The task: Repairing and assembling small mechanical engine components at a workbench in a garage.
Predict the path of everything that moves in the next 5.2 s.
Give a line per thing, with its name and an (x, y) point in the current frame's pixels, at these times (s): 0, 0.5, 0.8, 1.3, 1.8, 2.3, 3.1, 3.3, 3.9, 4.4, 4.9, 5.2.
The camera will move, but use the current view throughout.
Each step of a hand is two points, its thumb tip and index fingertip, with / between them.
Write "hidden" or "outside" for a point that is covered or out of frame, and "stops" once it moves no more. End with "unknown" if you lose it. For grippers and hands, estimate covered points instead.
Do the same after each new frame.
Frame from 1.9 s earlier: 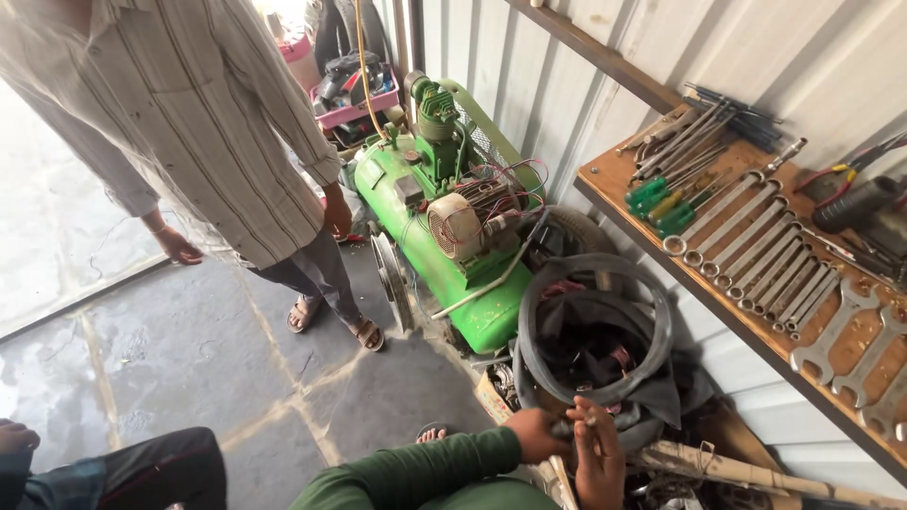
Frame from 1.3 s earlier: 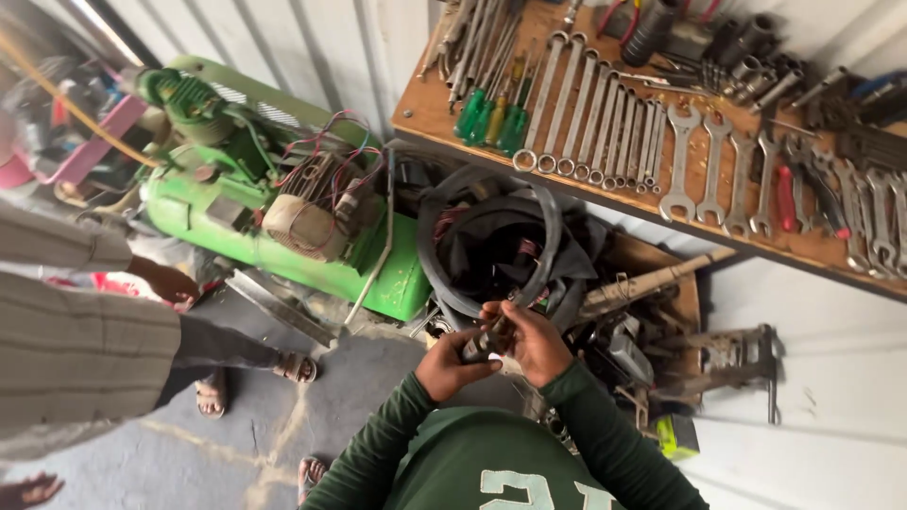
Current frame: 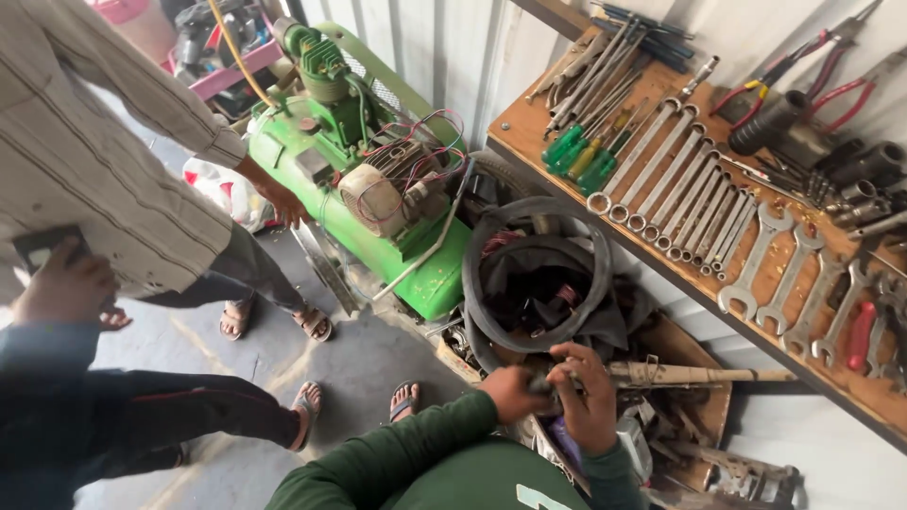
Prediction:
metal tool with T-handle screw: (547, 384) (554, 383) (556, 344) (552, 336) (548, 342) (531, 366) (571, 350) (564, 381) (559, 387) (581, 358) (569, 351) (578, 381)
left hand: (552, 405)/(538, 393) (549, 412)/(538, 392) (565, 371)/(565, 365) (559, 364)/(556, 360) (552, 369)/(550, 362) (527, 383)/(524, 372) (565, 373)/(559, 370) (567, 390)/(563, 369) (548, 402)/(548, 386) (583, 390)/(577, 382) (575, 380)/(562, 373) (576, 405)/(580, 386)
right hand: (554, 370)/(548, 372) (560, 351)/(548, 351) (603, 348)/(578, 338) (596, 350)/(574, 343) (579, 360)/(559, 350) (546, 356)/(542, 347) (617, 364)/(597, 353) (609, 350)/(591, 364) (600, 353)/(583, 368) (640, 330)/(619, 343) (609, 351)/(591, 349) (613, 331)/(599, 350)

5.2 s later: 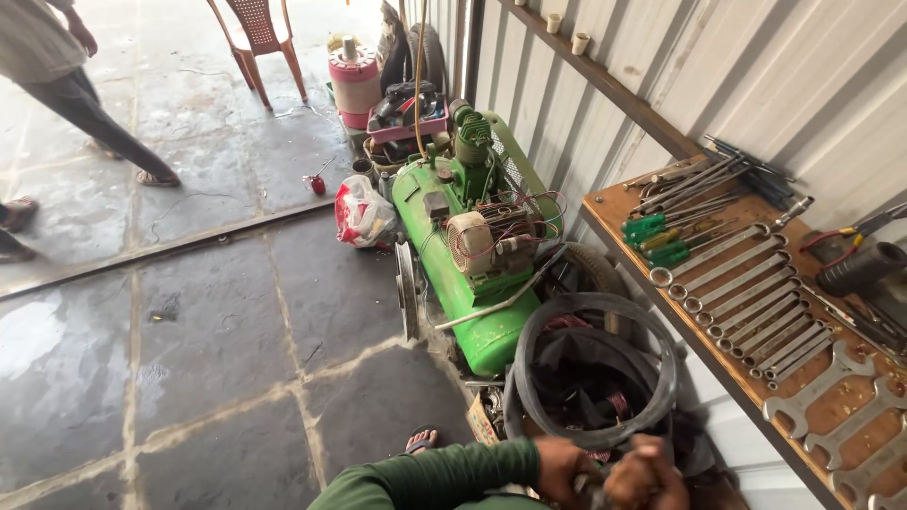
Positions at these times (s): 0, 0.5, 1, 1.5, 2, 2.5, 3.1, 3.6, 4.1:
metal tool with T-handle screw: (595, 479) (597, 460) (598, 464) (567, 474) (542, 458) (555, 467) (554, 468) (570, 447) (558, 447)
left hand: (586, 504)/(596, 490) (598, 501)/(600, 499) (598, 506)/(595, 498) (561, 499)/(565, 474) (528, 475)/(528, 465) (540, 482)/(538, 469) (544, 484)/(542, 470) (562, 489)/(571, 479) (549, 466)/(548, 454)
right hand: (647, 441)/(628, 454) (678, 453)/(647, 453) (652, 459)/(620, 449) (577, 442)/(565, 444) (570, 419)/(551, 432) (599, 414)/(576, 422) (580, 416)/(559, 423) (653, 427)/(628, 423) (580, 432)/(568, 423)

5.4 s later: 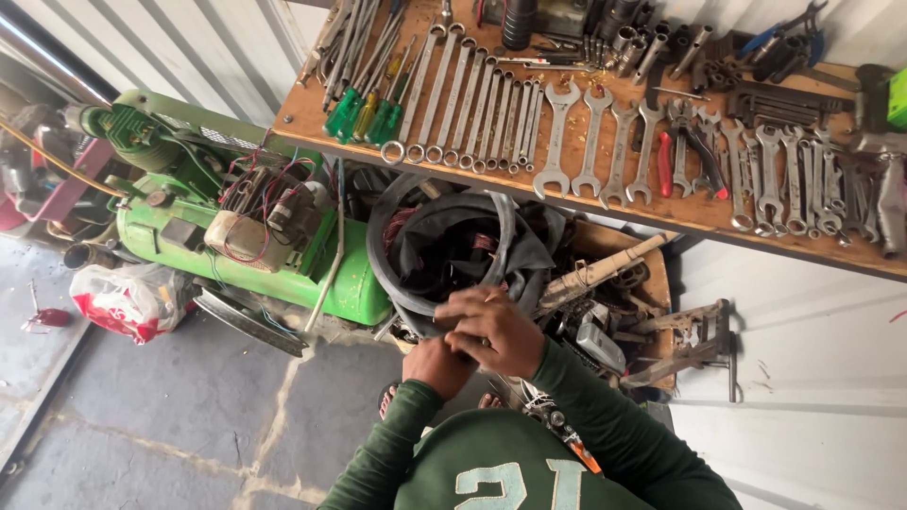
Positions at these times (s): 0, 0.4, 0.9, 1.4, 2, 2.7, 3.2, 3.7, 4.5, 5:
metal tool with T-handle screw: (462, 348) (460, 321) (479, 340) (474, 325) (464, 324) (474, 349) (489, 364) (502, 383) (511, 315) (512, 329)
left hand: (479, 359)/(465, 348) (474, 337)/(464, 331) (491, 353)/(481, 343) (487, 348)/(481, 341) (478, 347)/(471, 334) (484, 371)/(468, 357) (478, 390)/(471, 380) (488, 388)/(483, 376) (500, 366)/(494, 348) (511, 368)/(505, 346)
right hand: (451, 339)/(446, 339) (501, 354)/(467, 323) (524, 290)/(487, 295) (506, 307)/(480, 298) (503, 314)/(469, 305) (478, 341)/(456, 320) (481, 332)/(460, 325) (498, 311)/(477, 298) (518, 300)/(498, 279) (518, 307)/(488, 302)

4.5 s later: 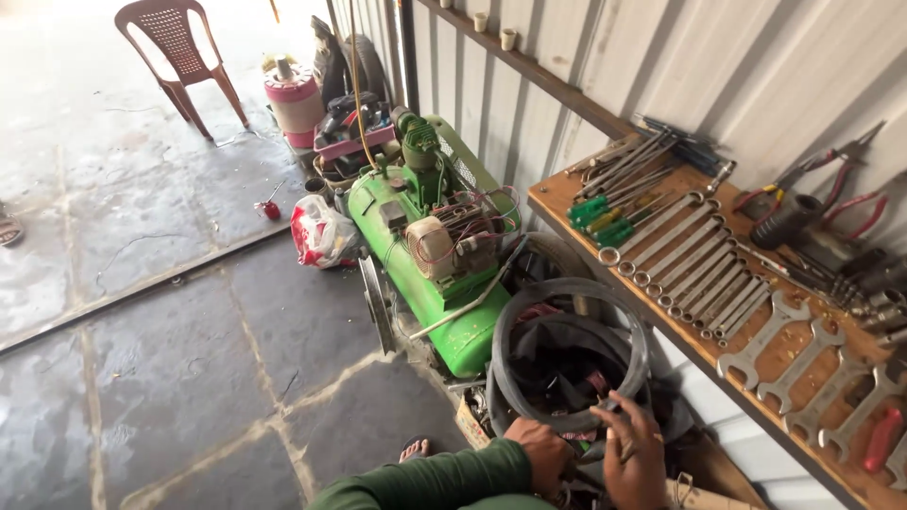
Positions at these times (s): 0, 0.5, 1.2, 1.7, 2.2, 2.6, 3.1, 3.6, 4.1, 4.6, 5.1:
metal tool with T-handle screw: (592, 450) (589, 464) (561, 447) (529, 445) (543, 461) (543, 460) (542, 450) (553, 450) (557, 450) (568, 454) (562, 456)
left hand: (557, 492)/(558, 472) (569, 500)/(570, 477) (564, 470)/(562, 453) (523, 448)/(508, 448) (539, 499)/(537, 479) (546, 499)/(542, 483) (539, 479)/(529, 460) (528, 460)/(531, 446) (549, 460)/(539, 441) (547, 428)/(548, 421) (546, 482)/(542, 463)
right hand: (607, 440)/(597, 410) (606, 446)/(579, 424) (637, 437)/(608, 414) (641, 460)/(608, 437) (633, 439)/(610, 429) (631, 461)/(580, 445) (557, 463)/(556, 447) (567, 459)/(574, 447) (569, 466)/(579, 455) (579, 462)/(581, 452) (579, 472)/(580, 460)

